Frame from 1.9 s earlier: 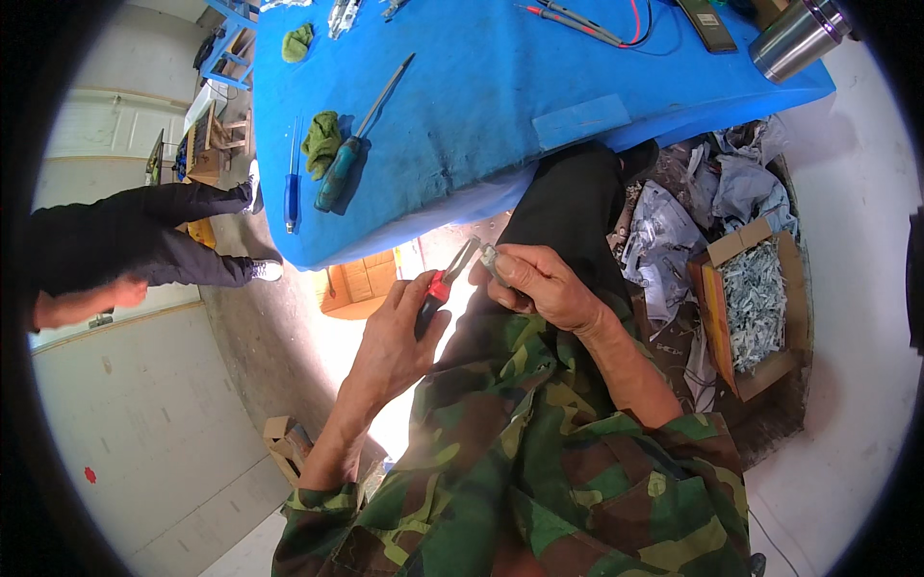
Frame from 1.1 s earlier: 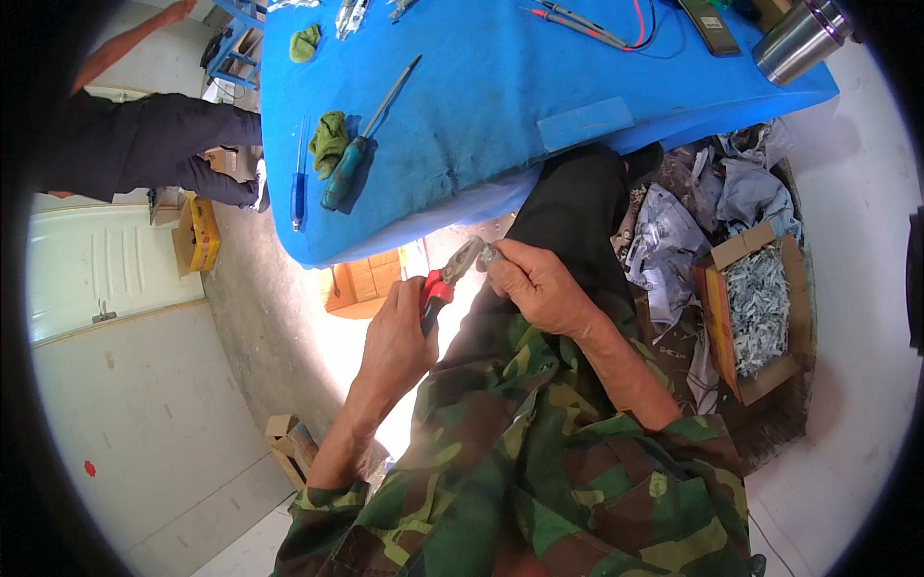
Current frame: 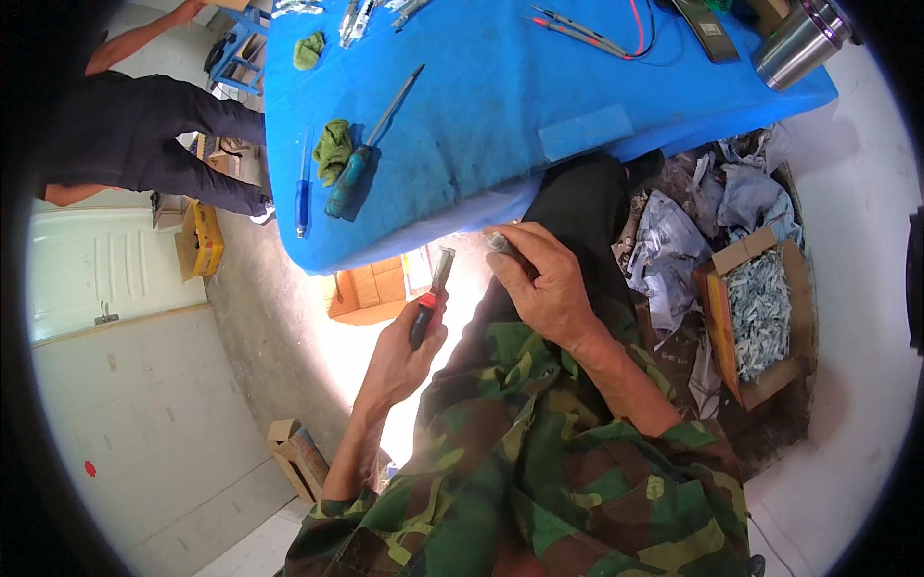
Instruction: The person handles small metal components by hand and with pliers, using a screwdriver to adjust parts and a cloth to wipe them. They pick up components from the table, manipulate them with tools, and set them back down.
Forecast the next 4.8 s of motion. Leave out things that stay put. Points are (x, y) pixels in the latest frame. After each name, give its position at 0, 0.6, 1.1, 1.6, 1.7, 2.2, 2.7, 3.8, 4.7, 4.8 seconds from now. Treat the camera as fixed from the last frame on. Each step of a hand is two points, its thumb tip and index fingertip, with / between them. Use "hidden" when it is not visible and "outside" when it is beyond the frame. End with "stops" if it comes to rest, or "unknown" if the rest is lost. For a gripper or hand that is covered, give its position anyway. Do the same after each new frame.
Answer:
red and black pliers: (430, 300) (309, 265) (255, 183) (253, 162) (252, 151) stops
teal-handled screwdriver: (361, 156) (361, 156) (361, 156) (361, 156) (361, 156) (360, 168) (271, 192) (299, 183) (307, 146) (307, 146)
small metal component: (501, 244) (515, 195) (455, 158) (457, 164) (456, 163) (456, 162) (453, 168) (451, 167) (456, 162) (444, 154)
left hand: (443, 326)/(436, 305) (368, 291)/(359, 269) (294, 190)/(283, 199) (310, 190)/(285, 180) (338, 198)/(309, 181) (356, 201)/(341, 184) (259, 228)/(237, 210) (299, 226)/(276, 195) (315, 167)/(289, 135) (316, 162)/(291, 131)
right hand: (493, 260)/(496, 231) (495, 212)/(493, 198) (457, 166)/(451, 148) (462, 170)/(454, 150) (462, 170)/(454, 150) (464, 170)/(454, 149) (458, 172)/(451, 157) (457, 172)/(450, 160) (457, 174)/(449, 134) (439, 170)/(431, 120)

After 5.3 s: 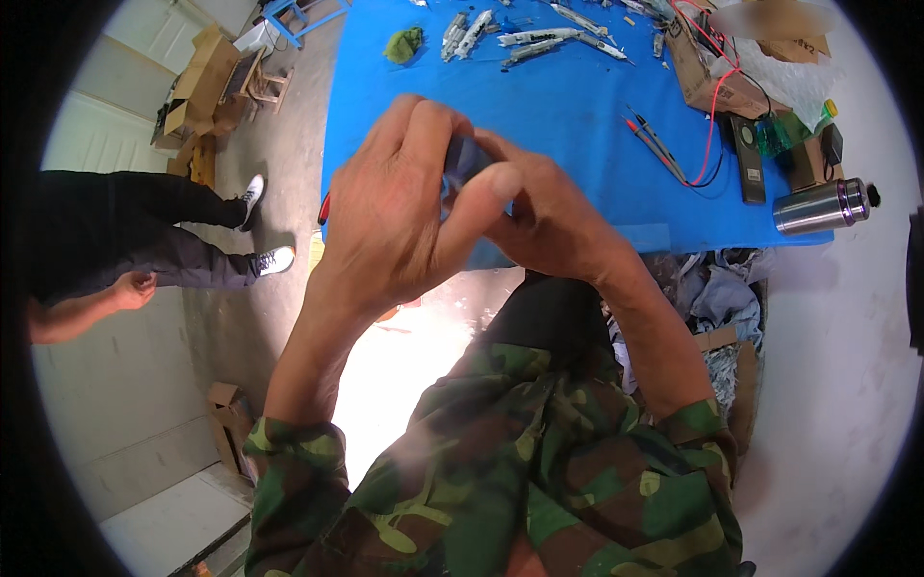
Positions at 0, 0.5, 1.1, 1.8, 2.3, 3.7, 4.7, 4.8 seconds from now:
red and black pliers: (323, 209) (323, 209) (323, 209) (323, 209) (323, 209) (344, 178) (414, 367) (412, 365)
teal-handled screwdriver: (465, 170) (496, 145) (508, 151) (535, 140) (546, 144) (534, 186) (534, 159) (534, 158)
small metal component: (522, 224) (506, 223) (515, 224) (524, 225) (524, 222) hidden (508, 241) (508, 241)
left hand: (501, 171)/(462, 138) (365, 216)/(339, 201) (514, 233)/(503, 223) (509, 229)/(506, 227) (509, 229)/(504, 228) (366, 198)/(329, 184) (415, 376)/(413, 353) (417, 376)/(415, 352)
right hand: (453, 211)/(453, 141) (460, 182)/(465, 156) (471, 187)/(480, 163) (490, 166)/(501, 137) (501, 170)/(508, 145) (469, 200)/(497, 193) (470, 178)/(490, 171) (469, 181)/(488, 172)

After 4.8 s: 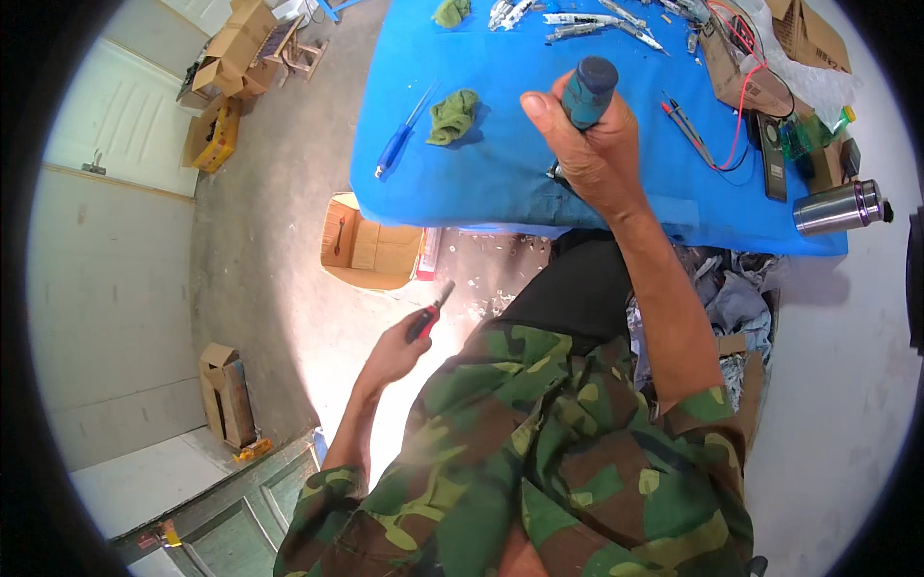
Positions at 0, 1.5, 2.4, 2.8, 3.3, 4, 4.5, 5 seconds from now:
red and black pliers: (429, 314) (544, 74) outside (567, 92) (576, 97) hidden (524, 17) outside
teal-handled screwdriver: (585, 100) (566, 111) (556, 113) (567, 119) (562, 115) (573, 98) (602, 91) (590, 93)
left hand: (427, 338)/(427, 314) (437, 150)/(470, 49) (312, 37)/outside (453, 151)/(490, 76) (442, 124)/(460, 58) outside (435, 98)/(457, 18) (430, 80)/outside
right hand: (524, 105)/(541, 104) (510, 112)/(521, 99) (503, 121)/(521, 122) (514, 113)/(523, 110) (505, 116)/(523, 120) (519, 98)/(543, 113) (545, 84)/(571, 105) (533, 92)/(556, 109)

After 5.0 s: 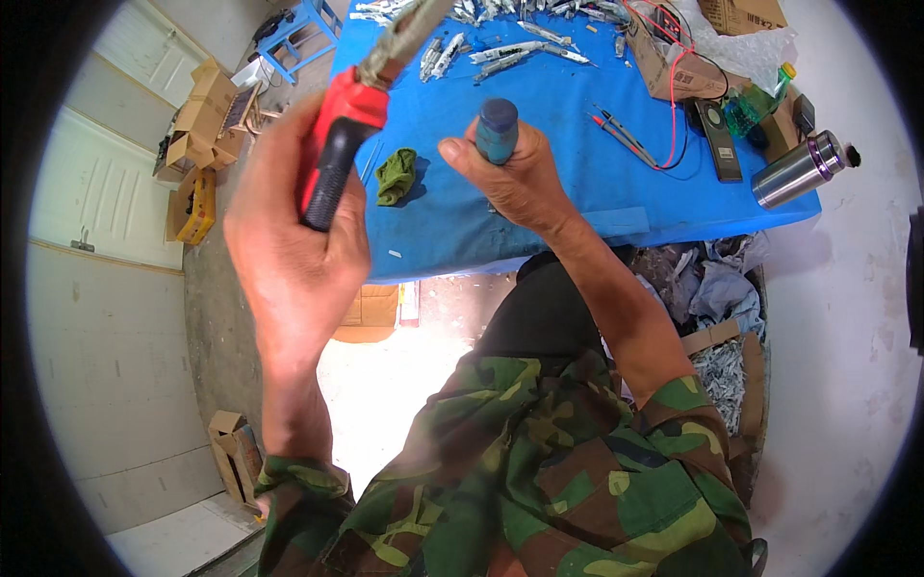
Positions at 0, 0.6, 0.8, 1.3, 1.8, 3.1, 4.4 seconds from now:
red and black pliers: (354, 104) (432, 138) (409, 131) (360, 120) (411, 211) stops
teal-handled screwdriver: (497, 137) (483, 145) (477, 145) (498, 142) (663, 131) (531, 268) (572, 271)
small metal component: (512, 192) (512, 192) (512, 192) (512, 192) (512, 192) (480, 230) (517, 246)
left hand: (334, 177)/(331, 101) (386, 196)/(392, 123) (359, 181)/(361, 112) (341, 189)/(338, 114) (415, 232)/(395, 206) (495, 260)/(495, 253) (492, 282)/(502, 276)
right hand: (443, 151)/(469, 159) (434, 153)/(457, 160) (434, 155)/(454, 159) (454, 142)/(475, 151) (621, 119)/(626, 133) (505, 274)/(508, 245) (535, 272)/(527, 263)

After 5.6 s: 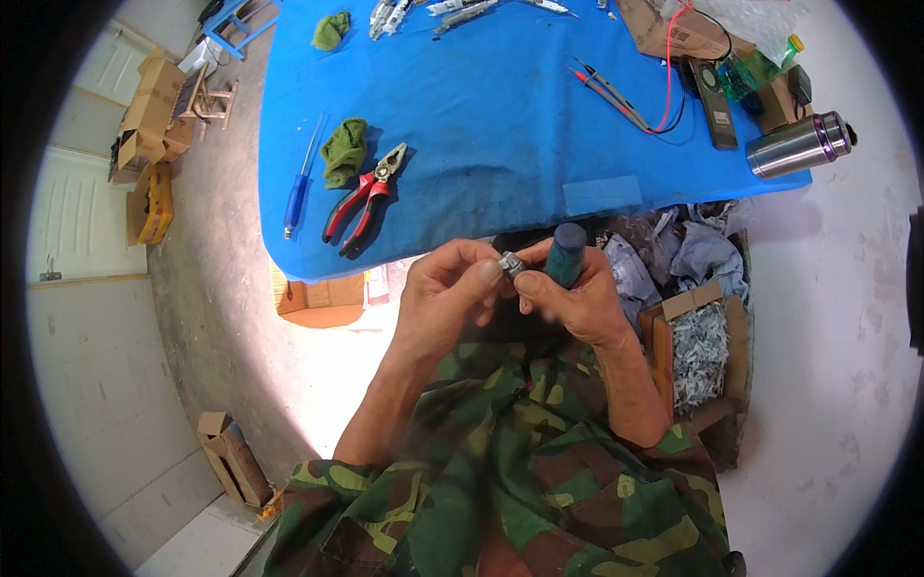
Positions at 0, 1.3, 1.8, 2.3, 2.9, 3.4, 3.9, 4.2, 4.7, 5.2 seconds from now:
teal-handled screwdriver: (563, 263) (572, 258) (566, 258) (572, 256) (603, 250) (674, 301) (738, 341) (697, 294) (658, 234) (610, 171)
small metal component: (511, 264) (524, 254) (519, 252) (522, 261) (553, 242) (640, 295) (714, 329) (673, 276) (617, 236) (561, 159)
left hand: (491, 262)/(495, 263) (509, 262)/(507, 247) (499, 259)/(496, 245) (513, 271)/(509, 264) (496, 268)/(496, 275) (495, 171)/(497, 172) (671, 264)/(668, 257) (627, 294)/(631, 259) (609, 248)/(615, 222) (536, 159)/(532, 153)
right hand: (518, 279)/(511, 261) (528, 267)/(522, 253) (522, 264)/(522, 255) (530, 268)/(528, 258) (559, 252)/(559, 237) (634, 308)/(626, 289) (711, 339)/(704, 319) (683, 277)/(676, 270) (635, 217)/(627, 225) (582, 153)/(576, 152)

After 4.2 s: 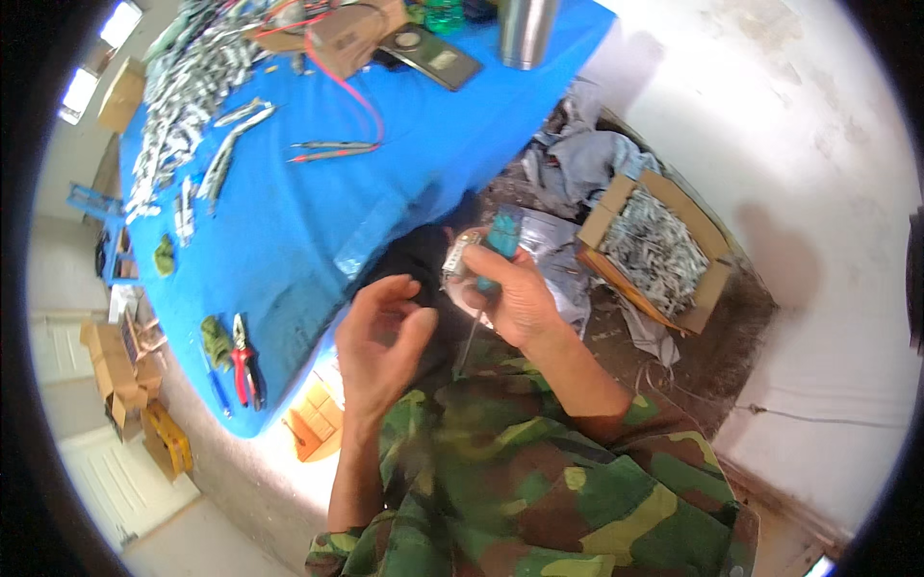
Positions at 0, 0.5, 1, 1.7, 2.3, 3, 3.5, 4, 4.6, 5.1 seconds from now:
teal-handled screwdriver: (497, 252) (391, 249) (323, 237) (299, 240) (283, 223) (268, 243) (268, 243) (276, 241) (298, 178) (316, 138)
small metal component: (458, 258) (360, 282) (294, 260) (274, 257) (250, 259) stops
red and black multimeter probes: (331, 150) (331, 150) (331, 150) (331, 150) (331, 150) (318, 153) (293, 155) (252, 163) (249, 140) (245, 221)
left hand: (423, 310)/(407, 279) (370, 293)/(347, 276) (279, 276)/(282, 269) (261, 264)/(269, 261) (235, 257)/(245, 263) (244, 275)/(247, 275) (284, 259)/(290, 260) (303, 246)/(292, 270) (312, 187)/(300, 190) (248, 236)/(271, 233)
right hand: (468, 251)/(464, 246) (367, 252)/(371, 262) (301, 242)/(307, 239) (283, 243)/(290, 246) (267, 251)/(281, 231) (328, 158)/(326, 139) (305, 165)/(311, 157) (263, 165)/(265, 156) (263, 153)/(268, 146) (253, 225)/(256, 219)

